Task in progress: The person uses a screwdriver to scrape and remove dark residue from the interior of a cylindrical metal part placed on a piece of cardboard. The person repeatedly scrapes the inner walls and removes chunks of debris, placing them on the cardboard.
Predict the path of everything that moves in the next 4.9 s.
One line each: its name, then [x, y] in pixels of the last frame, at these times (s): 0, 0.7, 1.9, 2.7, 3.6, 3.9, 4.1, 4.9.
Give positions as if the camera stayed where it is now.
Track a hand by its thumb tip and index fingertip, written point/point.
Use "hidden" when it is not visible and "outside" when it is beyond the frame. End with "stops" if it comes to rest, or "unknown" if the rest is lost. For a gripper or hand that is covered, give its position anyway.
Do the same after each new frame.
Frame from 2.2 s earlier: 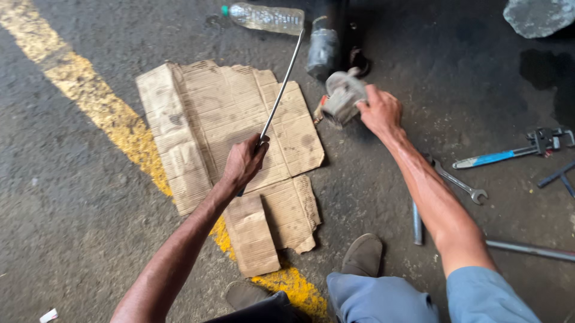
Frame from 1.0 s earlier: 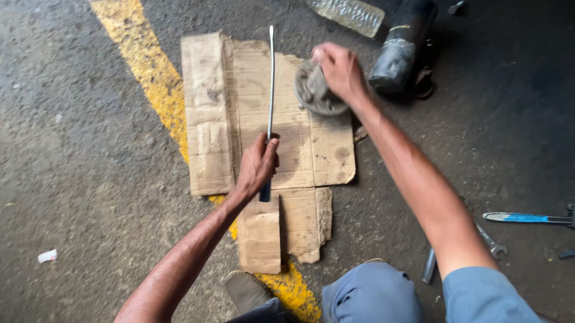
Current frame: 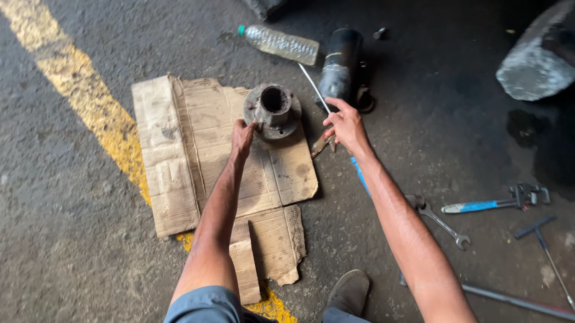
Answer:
blue-handled screwdriver: [337, 128] [366, 114] [262, 121] [261, 115] [244, 77] [232, 111] [232, 111] [253, 81]
flanged cylindrical metal hub: [272, 110] [258, 122] [241, 142] [241, 142] [245, 143] [243, 144] [244, 142] [246, 140]
left hand: [255, 122]/[249, 124] [239, 131]/[233, 135] [227, 163]/[219, 141] [229, 165]/[223, 144] [229, 167]/[227, 143] [228, 166]/[227, 142] stops
right hand: [331, 115]/[326, 102] [373, 102]/[369, 68] [242, 125]/[246, 127] [245, 121]/[248, 126] [232, 69]/[240, 87] [207, 104]/[228, 123] [207, 104]/[233, 123] [231, 74]/[246, 95]

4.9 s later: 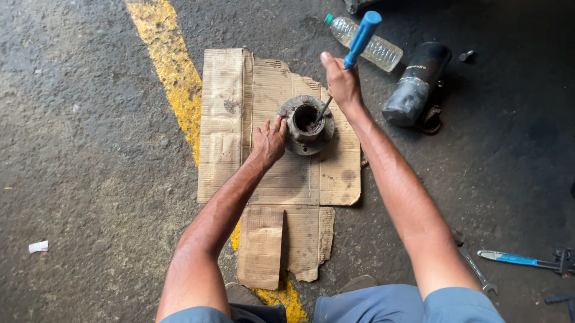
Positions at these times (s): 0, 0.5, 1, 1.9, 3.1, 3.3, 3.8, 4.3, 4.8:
blue-handled screwdriver: [345, 69] [375, 100] [343, 90] [340, 95] [334, 111] [339, 104] [337, 107] [341, 106] [343, 81]
right hand: [326, 57]/[333, 81] [374, 74]/[367, 92] [332, 73]/[333, 99] [325, 84]/[328, 104] [319, 89]/[318, 109] [331, 89]/[327, 111] [335, 82]/[328, 104] [337, 75]/[332, 99] [327, 70]/[328, 95]

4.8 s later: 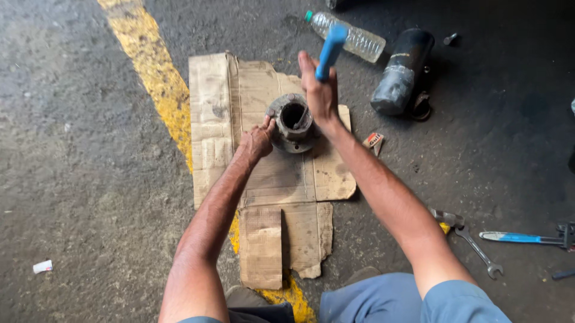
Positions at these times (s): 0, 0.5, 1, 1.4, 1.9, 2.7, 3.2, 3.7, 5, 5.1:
blue-handled screwdriver: [321, 76] [308, 66] [303, 77] [311, 79] [318, 95] [335, 97] [336, 116] [335, 150] [334, 168] [331, 171]
flanged cylindrical metal hub: [292, 122] [294, 125] [291, 121] [292, 124] [296, 124] [289, 128] [291, 126] [293, 132] stops
left hand: [266, 143]/[274, 121] [267, 142]/[273, 123] [266, 137]/[273, 119] [264, 140]/[271, 120] [271, 147]/[276, 125] [266, 114]/[266, 112] [281, 96]/[276, 97] [289, 103]/[282, 102] [273, 113]/[267, 112] [274, 112]/[267, 112]
right hand: [303, 68]/[308, 92] [288, 65]/[300, 89] [283, 72]/[297, 94] [293, 70]/[304, 93] [300, 81]/[298, 92] [318, 73]/[317, 100] [321, 93]/[322, 120] [323, 134]/[323, 155] [324, 152]/[326, 159] [320, 157]/[319, 162]

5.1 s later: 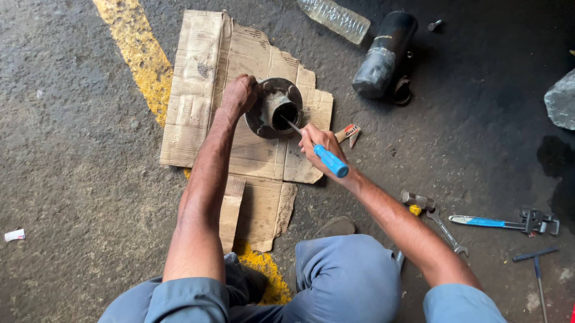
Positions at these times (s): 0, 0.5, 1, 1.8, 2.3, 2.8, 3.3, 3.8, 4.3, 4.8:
blue-handled screwdriver: [314, 146] [321, 134] [313, 146] [324, 143] [322, 131] [325, 150] [338, 155] [337, 148] [303, 131] [271, 134]
flanged cylindrical metal hub: [276, 109] [274, 108] [276, 108] [275, 111] [274, 111] [285, 115] [281, 120] [273, 136] [256, 148] [248, 151]
left hand: [261, 88]/[254, 87] [260, 87]/[255, 87] [260, 89]/[256, 88] [260, 89]/[252, 90] [259, 87]/[249, 92] [282, 97]/[267, 95] [275, 100]/[260, 106] [261, 142]/[255, 152] [236, 153]/[233, 166] [226, 149]/[220, 167]
right hand: [304, 132]/[303, 137] [305, 118]/[297, 119] [300, 128]/[297, 127] [309, 129]/[307, 129] [308, 121]/[300, 125] [312, 133]/[305, 132] [319, 136]/[313, 139] [315, 140]/[312, 149] [283, 131]/[288, 139] [250, 136]/[256, 134]

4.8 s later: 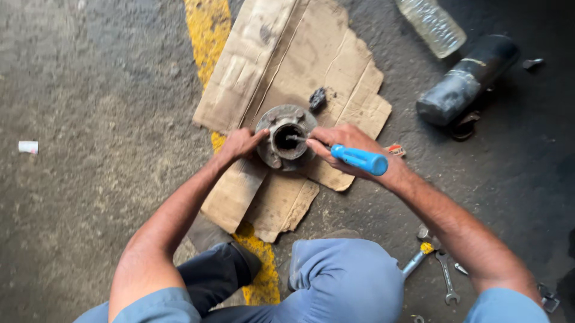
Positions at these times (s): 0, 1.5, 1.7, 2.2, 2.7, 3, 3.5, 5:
blue-handled screwdriver: [332, 149] [285, 158] [286, 138] [296, 155] [306, 144] [308, 138] [375, 135] [336, 140]
flanged cylindrical metal hub: [287, 137] [284, 128] [283, 127] [288, 127] [290, 127] [289, 129] [290, 128] [288, 124]
left hand: [266, 130]/[253, 144] [260, 135]/[252, 111] stops
right hand: [311, 144]/[316, 142] [273, 153]/[282, 166] [270, 135]/[274, 150] [279, 149]/[288, 163] [289, 136]/[306, 149] [300, 131]/[311, 147] [358, 134]/[350, 142] [328, 117]/[327, 101]

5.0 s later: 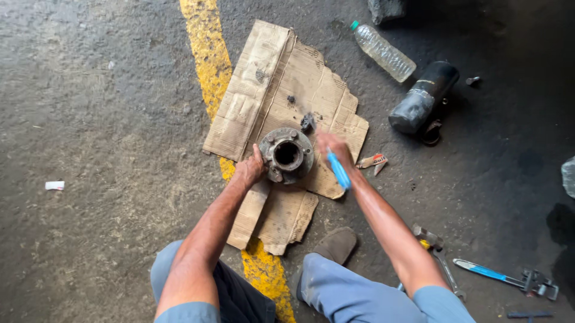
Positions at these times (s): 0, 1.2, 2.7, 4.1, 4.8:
blue-handled screwdriver: [330, 156] [325, 120] [314, 115] [368, 151] [339, 129]
small dark grease chunk: hidden [296, 75] [307, 84] stops
left hand: [267, 168]/[253, 145] [252, 155]/[248, 138] [249, 153]/[252, 136] [252, 154]/[253, 134] [251, 159]/[253, 136]
right hand: [320, 137]/[318, 126] [331, 128]/[329, 126] [319, 119]/[324, 128] [373, 160]/[372, 167] [338, 132]/[334, 139]

